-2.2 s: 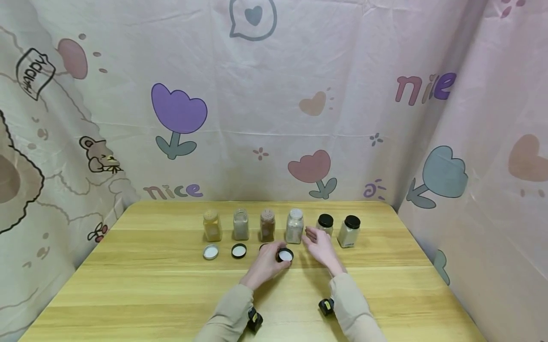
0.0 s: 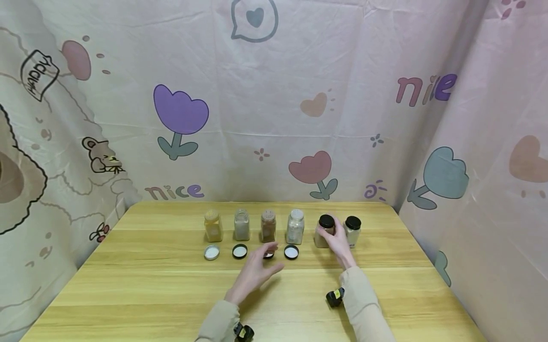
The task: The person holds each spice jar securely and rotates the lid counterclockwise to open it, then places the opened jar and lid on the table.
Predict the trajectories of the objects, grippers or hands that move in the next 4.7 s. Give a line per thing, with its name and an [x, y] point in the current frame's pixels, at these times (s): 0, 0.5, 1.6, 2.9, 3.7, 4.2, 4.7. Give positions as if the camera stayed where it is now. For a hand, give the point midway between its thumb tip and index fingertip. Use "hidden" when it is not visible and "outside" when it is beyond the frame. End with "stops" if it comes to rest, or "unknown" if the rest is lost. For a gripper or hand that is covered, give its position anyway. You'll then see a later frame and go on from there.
glass jar of beige spice: [324, 235] [322, 242] [310, 261] [283, 266] [276, 266] stops
black jar lid with white liner: [326, 221] [325, 228] [314, 248] [283, 252] [277, 251] stops
right hand: [317, 223] [314, 233] [304, 260] [278, 265] [269, 263] stops

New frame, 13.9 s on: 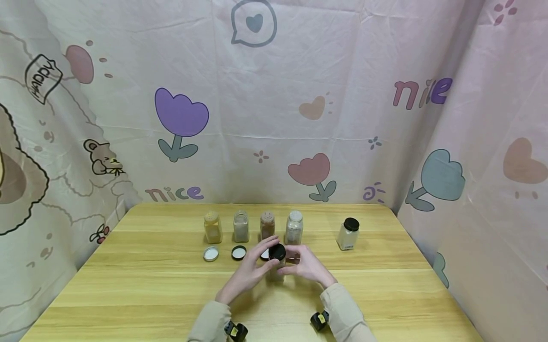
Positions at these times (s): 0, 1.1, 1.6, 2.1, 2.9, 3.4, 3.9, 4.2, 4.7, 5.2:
glass jar of beige spice: [276, 267] [276, 267] [276, 267] [276, 267] [276, 267] [276, 267] [276, 267] [277, 267] [280, 266] [290, 265]
right hand: [269, 266] [269, 265] [269, 265] [269, 266] [269, 266] [269, 266] [269, 266] [269, 266] [273, 267] [283, 266]

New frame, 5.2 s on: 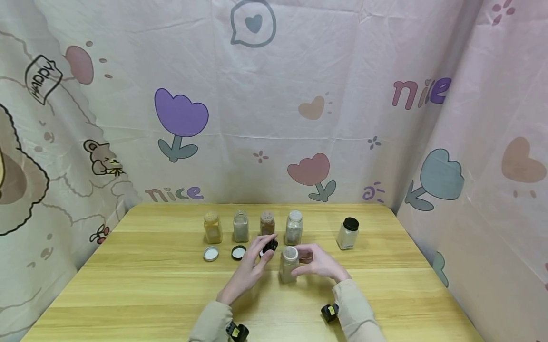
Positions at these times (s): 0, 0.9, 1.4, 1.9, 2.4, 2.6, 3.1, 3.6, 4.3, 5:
glass jar of beige spice: [289, 265] [305, 259] [314, 253] [318, 244] [318, 238] [317, 236] [317, 231] stops
black jar lid with white liner: [271, 247] [273, 253] [278, 261] [285, 262] [293, 264] [294, 264] [297, 263] [305, 258] [311, 255] [313, 253]
left hand: [270, 245] [274, 255] [277, 266] [283, 263] [290, 266] [292, 266] [295, 264] [303, 258] [308, 254] [309, 251]
right hand: [283, 266] [301, 259] [310, 251] [315, 242] [316, 236] [316, 234] [316, 229] [320, 227] [328, 227] [353, 217]

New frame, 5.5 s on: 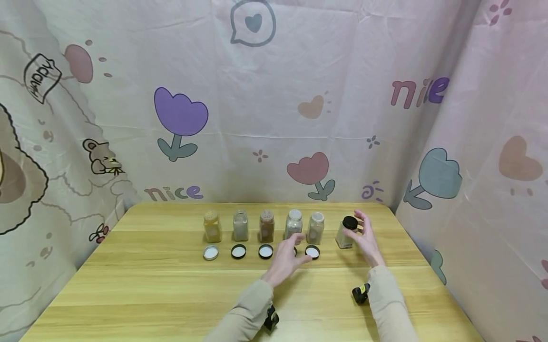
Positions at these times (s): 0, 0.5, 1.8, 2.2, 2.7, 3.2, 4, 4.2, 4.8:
black-capped jar of white spice: [347, 232] [347, 233] [343, 244] [337, 252] [322, 258] [302, 260] [279, 261] stops
left hand: [303, 250] [290, 253] [270, 256] [267, 254] [267, 253] [267, 251] [270, 249] [272, 250] [274, 251]
right hand: [346, 221] [343, 229] [339, 245] [332, 252] [316, 260] [295, 261] [271, 262] stops

